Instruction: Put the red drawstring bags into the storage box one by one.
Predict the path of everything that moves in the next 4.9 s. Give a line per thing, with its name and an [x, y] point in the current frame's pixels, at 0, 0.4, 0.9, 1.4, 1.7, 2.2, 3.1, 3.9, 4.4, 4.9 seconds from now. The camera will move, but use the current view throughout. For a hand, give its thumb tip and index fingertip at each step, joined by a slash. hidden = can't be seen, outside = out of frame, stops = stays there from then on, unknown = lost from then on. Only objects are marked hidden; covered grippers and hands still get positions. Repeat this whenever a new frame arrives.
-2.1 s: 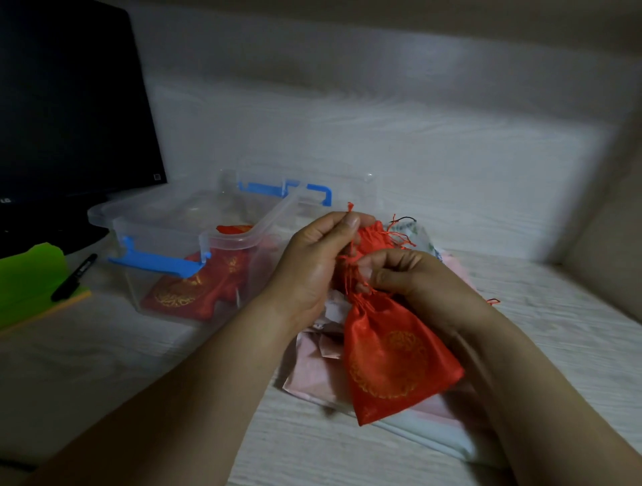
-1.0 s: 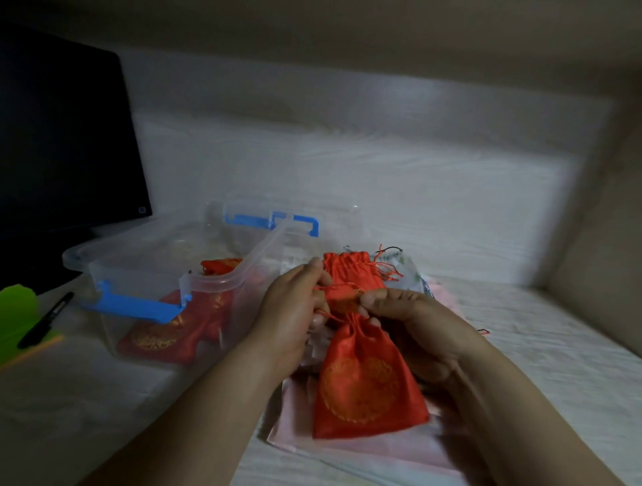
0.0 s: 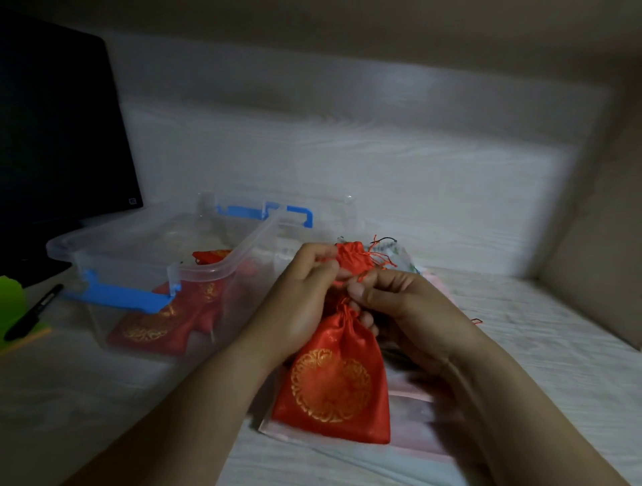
red drawstring bag with gold emblem: [334, 381] [348, 375] [330, 363] [329, 366] [337, 365] [351, 367] [354, 339] [306, 200] [206, 279] [206, 279]
left hand: [336, 257]/[346, 250] [345, 285]/[346, 302] [350, 294]/[355, 306] [354, 304]/[354, 300] [346, 304]/[336, 308] [349, 298]/[337, 303] [361, 275]/[345, 303] [288, 245]/[315, 254] [299, 249]/[318, 263] [327, 280]/[341, 283]
right hand: [348, 291]/[355, 303] [357, 291]/[371, 303] [352, 292]/[365, 302] [357, 290]/[360, 303] [350, 295]/[350, 303] [358, 288]/[347, 292] [381, 266]/[375, 270] [341, 190]/[328, 190] [289, 185]/[285, 194] [353, 240]/[338, 245]

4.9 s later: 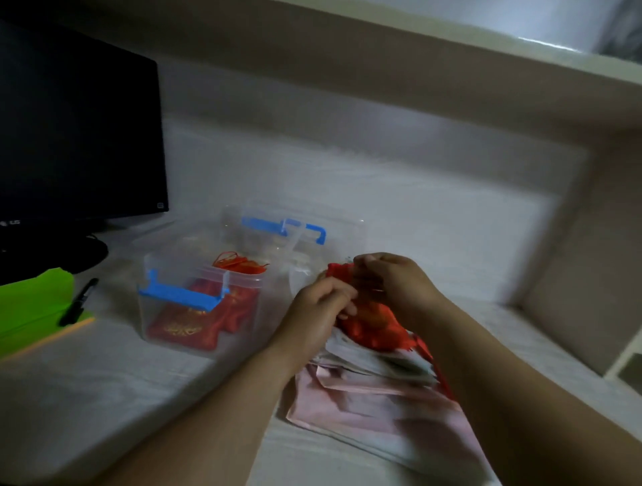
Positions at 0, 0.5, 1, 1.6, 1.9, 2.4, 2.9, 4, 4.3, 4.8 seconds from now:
red drawstring bag with gold emblem: [431, 363] [459, 371] [453, 332] [372, 330] [377, 330] [383, 325] [392, 352] [393, 362] [381, 362] [377, 354]
left hand: [344, 294]/[357, 298] [360, 315]/[374, 320] [406, 286]/[390, 325] [354, 277]/[365, 285] [338, 271]/[359, 283] [317, 269]/[345, 275] [373, 288]/[374, 318] [365, 289]/[374, 306] [357, 286]/[372, 299] [355, 289]/[372, 301]
right hand: [368, 261]/[354, 264] [446, 357]/[453, 340] [452, 300]/[455, 306] [383, 288]/[372, 290] [399, 282]/[393, 283] [426, 292]/[422, 285] [392, 275]/[381, 270] [395, 278]/[381, 285] [364, 304]/[368, 312] [375, 293]/[371, 293]

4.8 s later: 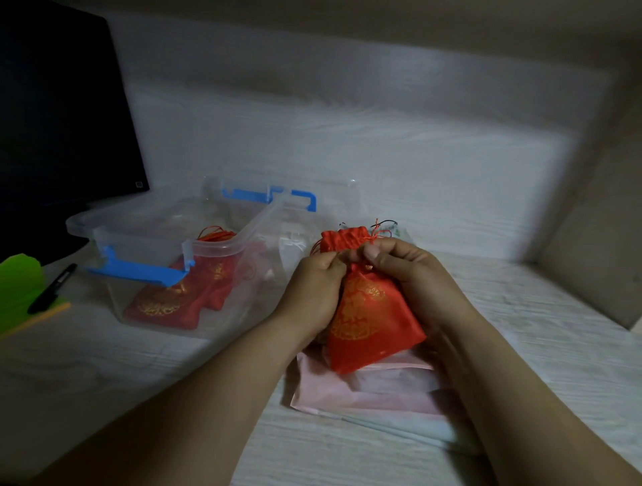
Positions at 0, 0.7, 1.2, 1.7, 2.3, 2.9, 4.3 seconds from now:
red drawstring bag with gold emblem: [367, 321] [359, 318] [331, 342] [345, 320] [349, 321] [352, 321] [367, 328]
left hand: [344, 253]/[364, 265] [367, 230]/[382, 231] [390, 237]/[403, 234] [365, 269]/[371, 272] [355, 268]/[355, 281] [363, 272]/[362, 277] [356, 272]/[356, 274]
right hand: [364, 254]/[360, 255] [365, 262]/[365, 267] [354, 279]/[355, 292] [370, 265]/[369, 274] [368, 265]/[368, 272] [371, 264]/[368, 269] [367, 267]/[361, 265]

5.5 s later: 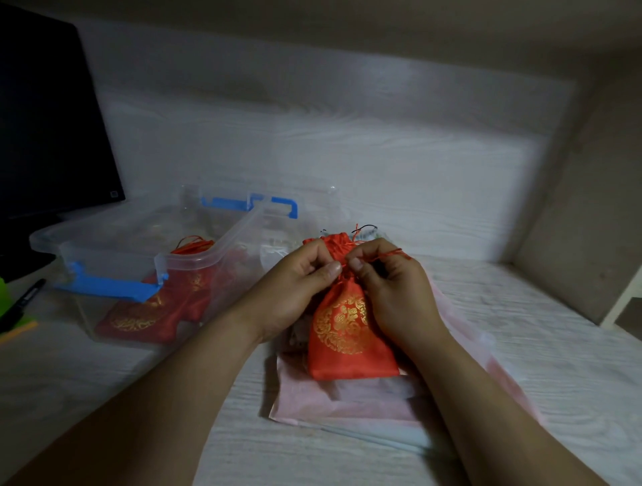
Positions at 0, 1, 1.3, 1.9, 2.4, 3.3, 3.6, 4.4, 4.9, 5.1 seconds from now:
red drawstring bag with gold emblem: [347, 329] [331, 278] [285, 208] [155, 306] stops
red drawstring bag with gold emblem: [336, 246] [336, 246] [336, 246] [336, 246] [337, 276] [337, 273] [343, 291] [347, 287] [352, 304] [357, 323]
left hand: [341, 266]/[331, 277] [320, 238]/[325, 253] [291, 247]/[310, 260] [300, 247]/[312, 264] [327, 274]/[316, 275] [326, 258]/[337, 248] [330, 251]/[343, 257] [300, 236]/[329, 239] [280, 233]/[286, 257] [292, 234]/[287, 264]
right hand: [354, 260]/[348, 262] [353, 252]/[346, 260] [307, 184]/[295, 186] [309, 215]/[301, 221] [364, 270]/[363, 266] [349, 248]/[343, 268] [350, 253]/[348, 266] [371, 242]/[365, 251] [389, 248]/[397, 255] [383, 252]/[395, 260]

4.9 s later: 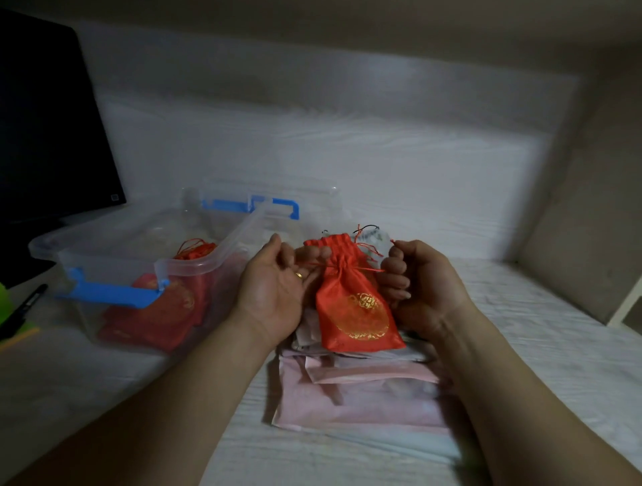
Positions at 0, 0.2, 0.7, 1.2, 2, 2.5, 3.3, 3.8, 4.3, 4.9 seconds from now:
red drawstring bag with gold emblem: [356, 311] [362, 328] [367, 344] [367, 341] [368, 352] [364, 340] stops
left hand: [282, 235]/[287, 260] [294, 236]/[289, 267] [353, 274]/[353, 305] [324, 240]/[317, 273] [321, 231]/[344, 235] [341, 252]/[350, 258] [335, 272]/[339, 281] [342, 277]/[341, 284] [347, 287]/[341, 289] [346, 286]/[346, 277]
right hand: [392, 249]/[401, 257] [386, 254]/[398, 262] [352, 245]/[341, 262] [346, 278]/[342, 281] [333, 291]/[333, 302] [342, 270]/[342, 279] [344, 270]/[348, 275] [348, 272]/[349, 281] [348, 273]/[350, 277] [352, 271]/[356, 283]

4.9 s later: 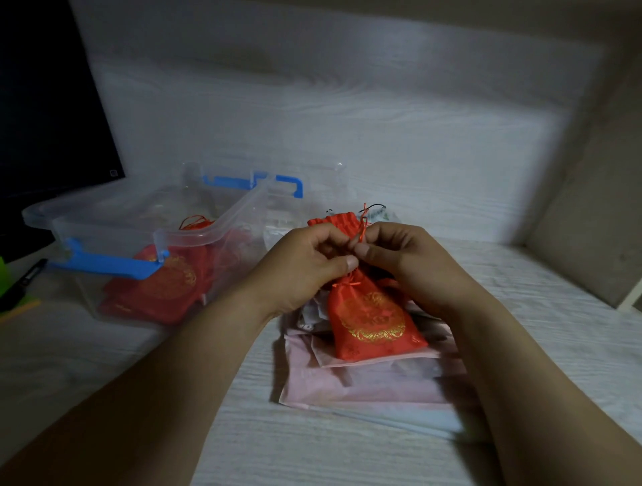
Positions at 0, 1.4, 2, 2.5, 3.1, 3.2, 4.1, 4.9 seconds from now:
red drawstring bag with gold emblem: [371, 320] [371, 312] [363, 294] [341, 252] [175, 203] [181, 260] stops
red drawstring bag with gold emblem: [341, 226] [341, 226] [341, 226] [341, 226] [341, 226] [341, 226] [349, 256] [349, 242]
left hand: [351, 263]/[352, 254] [337, 239]/[341, 245] [328, 231]/[331, 236] [304, 215]/[310, 218] [303, 227]/[308, 236] [303, 228]/[310, 233] [332, 254]/[323, 253] [322, 232]/[336, 219]
right hand: [358, 248]/[362, 260] [362, 250]/[363, 256] [366, 238]/[371, 248] [345, 233]/[344, 238] [237, 146]/[248, 168] [259, 156]/[267, 172] [369, 258]/[372, 256] [356, 232]/[346, 235]

